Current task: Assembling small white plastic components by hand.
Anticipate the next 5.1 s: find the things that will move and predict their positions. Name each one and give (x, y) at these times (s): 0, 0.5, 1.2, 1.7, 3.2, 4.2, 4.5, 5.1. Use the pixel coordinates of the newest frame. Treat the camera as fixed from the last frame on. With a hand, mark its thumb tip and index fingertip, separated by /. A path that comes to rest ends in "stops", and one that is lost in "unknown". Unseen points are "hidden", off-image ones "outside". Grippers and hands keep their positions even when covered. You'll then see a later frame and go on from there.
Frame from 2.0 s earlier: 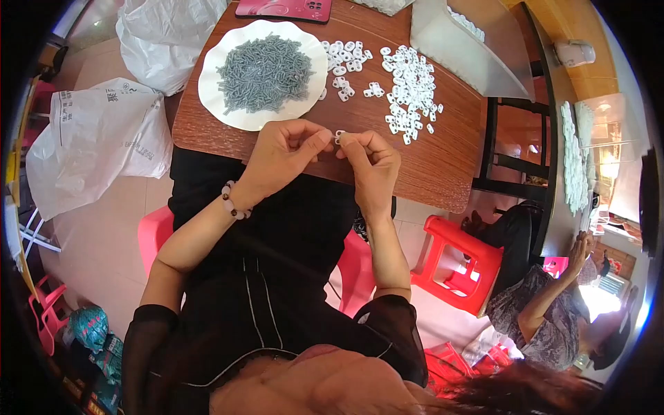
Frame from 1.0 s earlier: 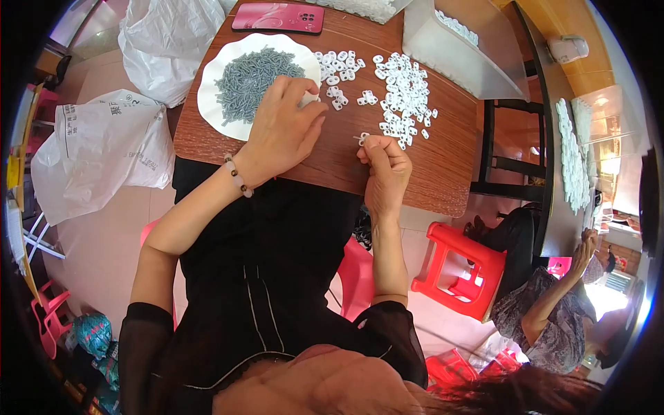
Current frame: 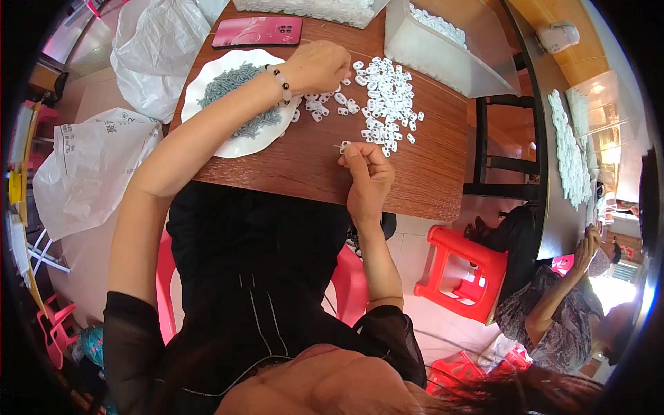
white plastic slotted insert: (345, 146) (348, 147) (348, 145) (352, 144) (336, 159) (332, 158) (324, 165) (323, 166)
white oval two-hole shell: hidden hidden hidden hidden (320, 168) (307, 161) (303, 160) (300, 159)
left hand: (344, 72)/(338, 71) (373, 86)/(381, 72) (335, 94)/(339, 87) (348, 98)/(343, 97) (321, 175)/(326, 169) (299, 165)/(308, 160) (293, 160)/(303, 156) (289, 158)/(302, 159)
right hand: (350, 149)/(345, 151) (353, 148)/(348, 150) (354, 147)/(349, 149) (359, 146)/(354, 147) (344, 162)/(337, 161) (338, 160)/(335, 160) (328, 166)/(328, 167) (326, 168)/(326, 170)

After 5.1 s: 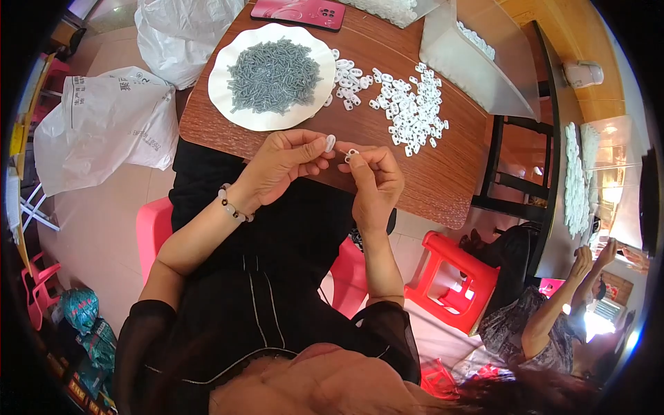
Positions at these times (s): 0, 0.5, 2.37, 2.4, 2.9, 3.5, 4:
white plastic slotted insert: (352, 155) (348, 154) (345, 175) stops
white oval two-hole shell: (330, 143) (332, 144) (340, 167) (340, 167) (341, 172) stops
left hand: (320, 141)/(331, 144) (323, 142)/(332, 145) (330, 172)/(335, 167) (329, 171)/(335, 166) (331, 173)/(336, 171) (331, 175)/(337, 181) (332, 176)/(335, 182)
right hand: (355, 157)/(354, 159) (352, 157)/(352, 158) (345, 189)/(332, 149) (345, 189)/(332, 149) (344, 193)/(326, 155) (344, 193)/(323, 157) (345, 194)/(322, 164)

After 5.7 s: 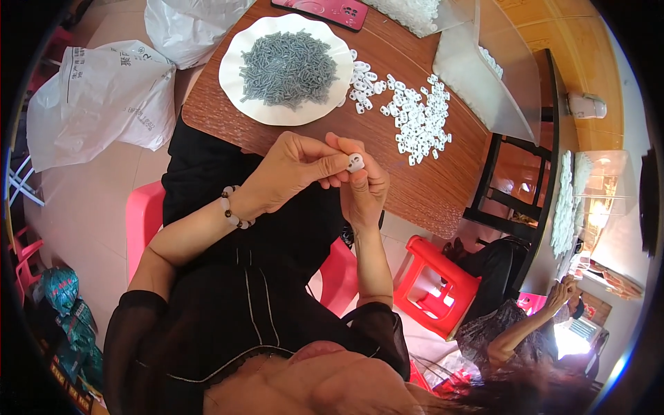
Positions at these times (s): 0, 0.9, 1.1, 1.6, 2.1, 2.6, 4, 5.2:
white plastic slotted insert: (356, 164) (356, 169) (361, 165) (388, 162) (382, 157) (381, 156) (372, 149) (451, 115)
white oval two-hole shell: (355, 161) (355, 167) (361, 163) (387, 160) (381, 155) (380, 154) (370, 148) (450, 113)
left hand: (347, 162)/(351, 170) (348, 169)/(353, 168) (353, 165)/(357, 166) (378, 161)/(381, 168) (373, 154)/(376, 165) (371, 154)/(376, 160) (363, 147)/(366, 153) (350, 140)/(362, 149)
right hand: (366, 176)/(341, 142) (372, 173)/(341, 155) (380, 169)/(347, 144) (405, 163)/(374, 141) (399, 158)/(370, 137) (399, 157)/(367, 138) (383, 148)/(371, 142) (459, 119)/(451, 114)

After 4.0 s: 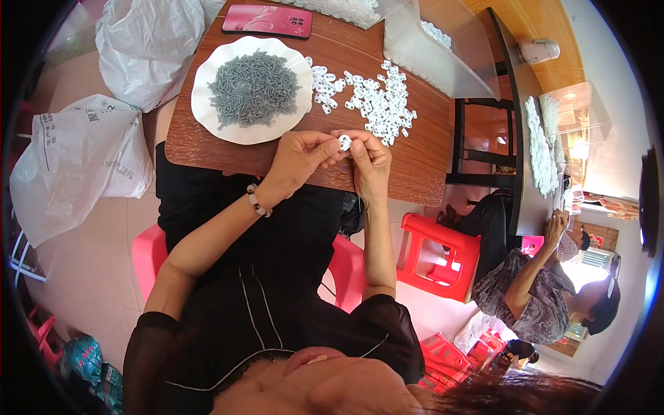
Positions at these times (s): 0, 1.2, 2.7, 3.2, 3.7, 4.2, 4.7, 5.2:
white plastic slotted insert: (345, 143) (409, 94) hidden hidden hidden hidden hidden hidden
white oval two-hole shell: (343, 142) (408, 93) hidden hidden hidden hidden hidden hidden
white oval two-hole shell: hidden hidden hidden hidden (344, 88) (345, 109) (342, 114) (342, 114)
left hand: (337, 143)/(341, 148) (324, 140)/(337, 145) (329, 142)/(339, 149) (330, 143)/(339, 150) unknown
right hand: (355, 139)/(343, 137) (417, 96)/(409, 93) (346, 103)/(346, 91) (338, 93)/(337, 82) (346, 99)/(343, 89) (347, 118)/(349, 108) (348, 101)/(340, 89) (340, 106)/(338, 100)

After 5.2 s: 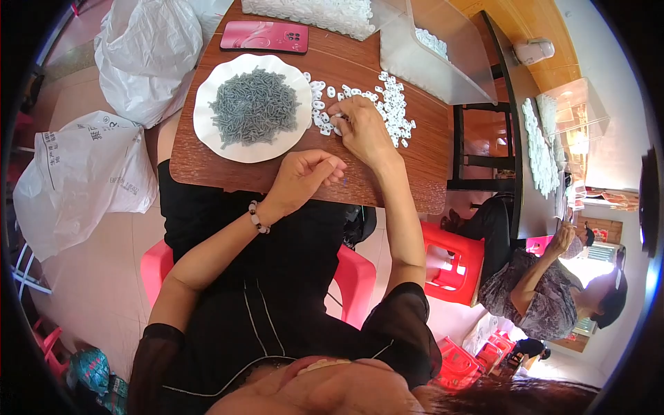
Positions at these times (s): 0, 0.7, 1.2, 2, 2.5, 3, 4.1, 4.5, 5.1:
white plastic slotted insert: (336, 116) (345, 127) (344, 161) (312, 135) hidden hidden (338, 165) (332, 166) (338, 163)
small grey metal spring: hidden hidden hidden (262, 106) (264, 102) (268, 106) (328, 164) stops
right hand: (339, 120)/(337, 114) (346, 125)/(347, 121) (345, 165)/(342, 155) (317, 141)/(316, 139) (272, 112)/(272, 106) (279, 112)/(280, 113) (339, 168)/(334, 160) (340, 167)/(336, 163) (343, 164)/(342, 169)

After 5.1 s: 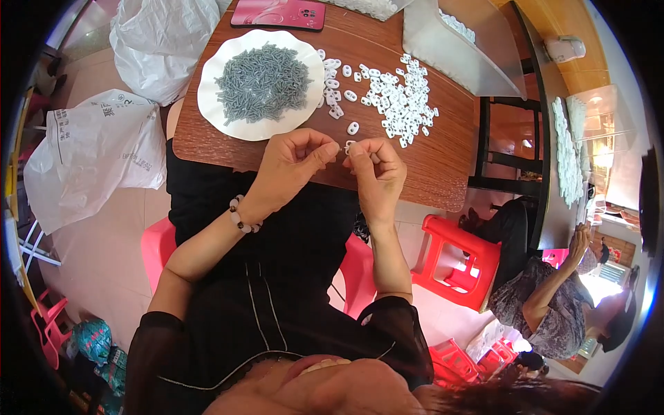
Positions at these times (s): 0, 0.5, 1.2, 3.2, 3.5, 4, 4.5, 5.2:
white oval two-hole shell: (353, 128) (353, 128) (353, 128) (356, 132) (352, 134) (349, 137) (351, 138) (350, 142)
white plastic slotted insert: (350, 146) (347, 146) (347, 146) (399, 142) (388, 139) (367, 144) (367, 143) (359, 144)
small grey metal spring: (341, 148) (341, 148) (343, 147) (391, 141) (381, 138) (360, 144) (360, 143) hidden
left hand: (334, 150)/(335, 151) (334, 147)/(337, 148) (338, 147)/(339, 148) (351, 136)/(348, 128) (345, 131)/(350, 136) (336, 135)/(348, 139) (338, 137)/(351, 140) (342, 142)/(350, 142)
right hand: (354, 148)/(354, 153) (351, 146)/(351, 150) (351, 146)/(347, 149) (407, 143)/(399, 146) (395, 143)/(387, 144) (375, 146)/(369, 148) (373, 146)/(368, 147) (361, 146)/(362, 149)

